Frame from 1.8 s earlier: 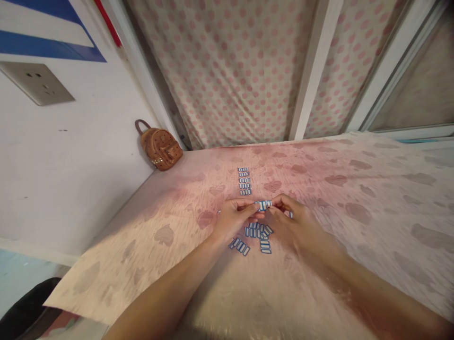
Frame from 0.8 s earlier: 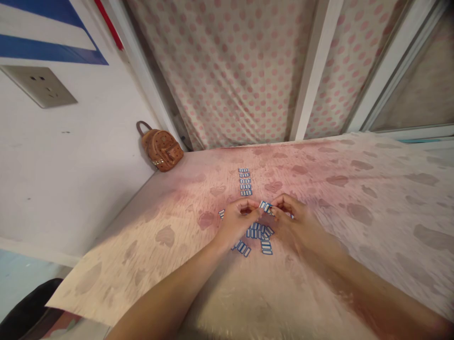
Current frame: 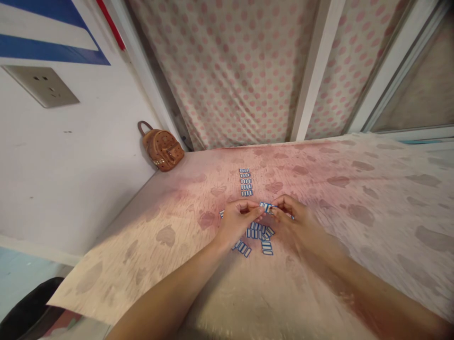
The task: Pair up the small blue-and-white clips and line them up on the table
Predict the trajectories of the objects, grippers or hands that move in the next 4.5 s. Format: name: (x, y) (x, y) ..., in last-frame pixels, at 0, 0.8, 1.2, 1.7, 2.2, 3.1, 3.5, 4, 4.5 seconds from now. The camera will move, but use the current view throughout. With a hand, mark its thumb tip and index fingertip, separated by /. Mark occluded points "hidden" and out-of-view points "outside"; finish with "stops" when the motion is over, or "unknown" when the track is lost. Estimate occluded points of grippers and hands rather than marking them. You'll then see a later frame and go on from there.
blue-and-white clip stack: (266, 207) (254, 196) (253, 197) (253, 198) (259, 203) (265, 208) (265, 209) (266, 206) (265, 204)
blue-and-white striped clip: (253, 233) (253, 233) (253, 233) (253, 235) (266, 208) hidden hidden hidden hidden
left hand: (267, 208)/(265, 211) (250, 196)/(247, 200) (250, 195)/(248, 200) (249, 195)/(248, 199) (255, 202)/(255, 205) (265, 209)/(263, 210) (267, 209)/(266, 211) (263, 204)/(261, 205) (261, 203)/(260, 204)
right hand: (271, 208)/(272, 212) (262, 229)/(261, 225) (263, 231)/(264, 231) (259, 237)/(261, 236) (274, 211)/(266, 207) (274, 210)/(269, 211) (275, 214)/(267, 215) (271, 212)/(264, 203) (272, 209)/(271, 208)

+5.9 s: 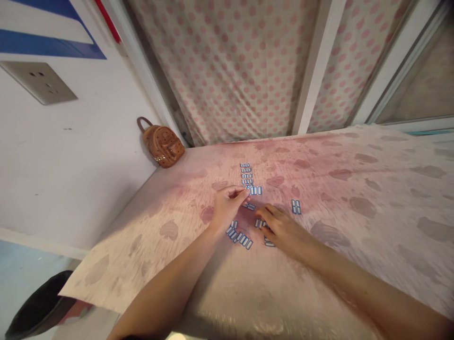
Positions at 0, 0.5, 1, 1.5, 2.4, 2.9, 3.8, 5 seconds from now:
blue-and-white clip stack: (256, 191) (262, 197) (266, 198) (267, 199) (268, 200) (258, 191) (267, 201) (269, 201)
blue-and-white striped clip: (260, 224) (274, 197) (273, 198) hidden hidden hidden hidden hidden
blue-and-white striped clip: (270, 227) (270, 227) (270, 227) (270, 227) (270, 227) (270, 228) (270, 205) hidden
left hand: (252, 190)/(251, 192) (257, 196)/(258, 198) (264, 199)/(264, 199) (265, 200)/(266, 201) (263, 197)/(262, 198) (253, 192)/(252, 193) (263, 201)/(263, 204) (265, 200)/(264, 202)
right hand: (266, 225)/(254, 221) (274, 201)/(279, 206) (273, 203)/(278, 211) (272, 204)/(277, 209) (274, 205)/(269, 195) (273, 227)/(269, 227) (278, 204)/(280, 210) (272, 207)/(265, 199)

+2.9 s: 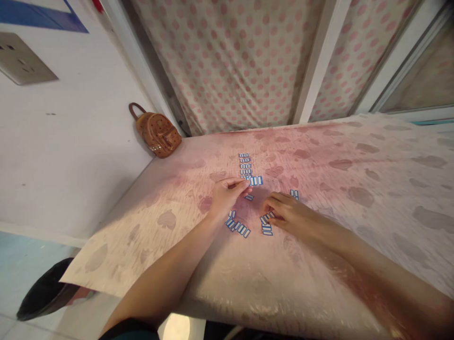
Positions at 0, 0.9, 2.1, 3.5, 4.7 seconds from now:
blue-and-white clip stack: (257, 180) (265, 191) (268, 190) (258, 184) (259, 187)
blue-and-white striped clip: (267, 217) (268, 195) hidden hidden hidden
blue-and-white striped clip: (267, 229) (267, 229) (267, 229) (267, 226) (263, 212)
left hand: (251, 181)/(251, 182) (262, 191)/(261, 193) (264, 190)/(263, 192) (254, 183)/(252, 186) (255, 186)/(254, 188)
right hand: (271, 216)/(267, 217) (277, 194)/(278, 200) (270, 197)/(264, 189) (271, 227)/(270, 221) (268, 209)/(262, 206)

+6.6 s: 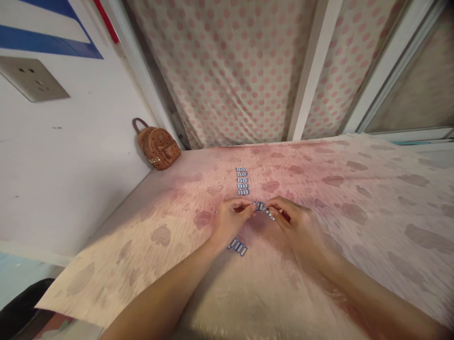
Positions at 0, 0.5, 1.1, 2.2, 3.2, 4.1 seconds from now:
blue-and-white clip stack: (260, 206) (263, 209) (264, 211) (262, 207) (242, 195) (243, 199)
left hand: (257, 205)/(258, 207) (261, 210)/(263, 214) (263, 211)/(265, 217) (260, 205)/(259, 207) (234, 194)/(235, 196) (236, 197)/(236, 202)
right hand: (273, 209)/(267, 212) (271, 210)/(272, 211) (270, 211)/(267, 213) (269, 206)/(267, 210) (278, 200)/(273, 200) (276, 202)/(271, 201)

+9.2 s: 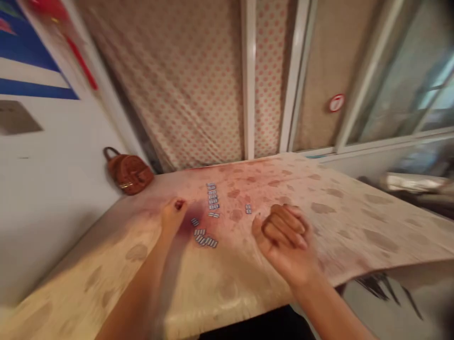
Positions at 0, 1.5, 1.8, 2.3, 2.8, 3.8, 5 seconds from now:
right hand: (283, 207)/(295, 236) (300, 224)/(314, 254) (271, 206)/(285, 229) (247, 184)/(248, 200) (260, 178)/(244, 192) (265, 187)/(267, 193) (256, 195)/(260, 203)

